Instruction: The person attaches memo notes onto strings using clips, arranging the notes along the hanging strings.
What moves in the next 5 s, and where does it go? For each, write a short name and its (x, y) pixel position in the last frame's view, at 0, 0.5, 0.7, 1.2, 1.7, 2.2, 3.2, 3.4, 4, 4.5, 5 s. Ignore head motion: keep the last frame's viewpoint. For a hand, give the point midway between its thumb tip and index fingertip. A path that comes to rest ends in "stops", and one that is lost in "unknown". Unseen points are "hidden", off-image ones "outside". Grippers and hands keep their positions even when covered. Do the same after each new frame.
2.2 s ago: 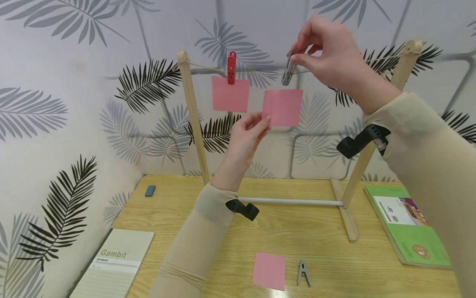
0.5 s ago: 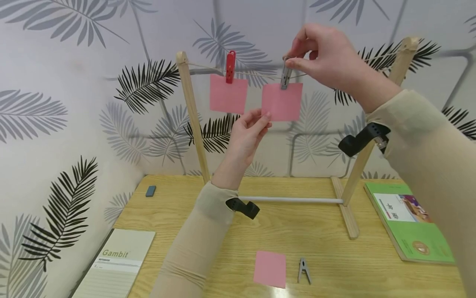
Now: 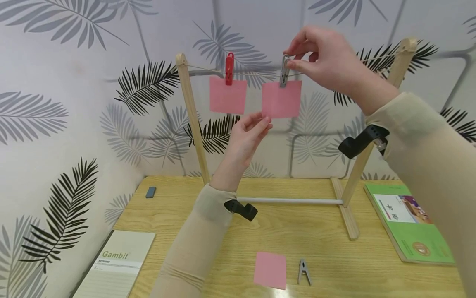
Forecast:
left hand: (267, 120) (262, 123) (260, 126) (257, 134) (256, 145) (255, 158) (257, 188) (258, 194) (260, 213) (262, 225) (263, 233)
right hand: (286, 67) (292, 63) (296, 65) (307, 84) (312, 112) (315, 135) (311, 184) (310, 192) (306, 215) (304, 233) (301, 248)

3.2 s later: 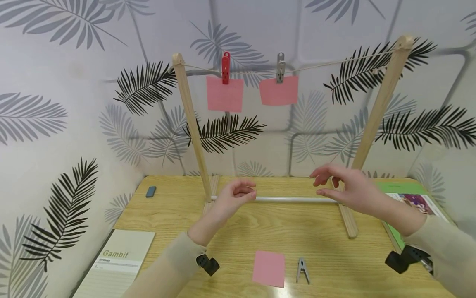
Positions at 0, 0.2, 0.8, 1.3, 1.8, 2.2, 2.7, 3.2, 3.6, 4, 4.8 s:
pink memo note: (269, 269) (269, 269) (269, 269) (269, 269) (269, 269) (269, 269) (269, 269) (269, 268) (269, 268) (270, 267) (274, 251)
gray clothespin: (303, 269) (303, 269) (303, 269) (303, 269) (303, 269) (303, 269) (303, 269) (304, 270) (309, 271) (311, 265) (317, 243)
left hand: (256, 187) (256, 193) (259, 212) (261, 224) (262, 232) (263, 238) (263, 244) (261, 248) (260, 248) (259, 244) (260, 234)
right hand: (309, 183) (308, 191) (305, 214) (303, 232) (300, 247) (297, 255) (296, 263) (296, 268) (299, 268) (302, 258) (310, 237)

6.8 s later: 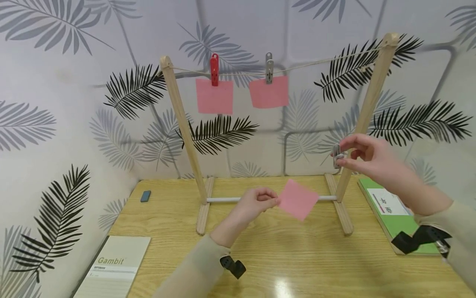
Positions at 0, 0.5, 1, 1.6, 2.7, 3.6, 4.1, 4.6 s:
pink memo note: (298, 200) (305, 180) (308, 162) (314, 143) (320, 112) (326, 96) stops
gray clothespin: (338, 156) (338, 132) (339, 107) (347, 72) (337, 44) (332, 56) stops
left hand: (277, 196) (283, 180) (286, 165) (291, 149) (298, 124) (304, 113) stops
right hand: (331, 156) (331, 133) (332, 111) (341, 76) (330, 50) (325, 59) stops

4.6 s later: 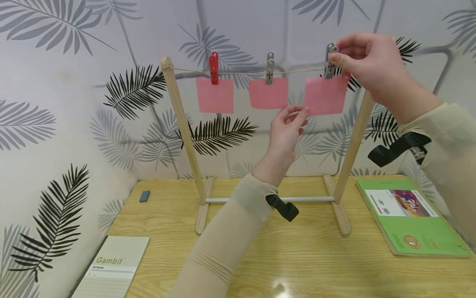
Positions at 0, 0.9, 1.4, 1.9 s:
left hand: (303, 112) (299, 110) (290, 115) (281, 121)
right hand: (324, 63) (321, 62) (321, 60) (335, 49)

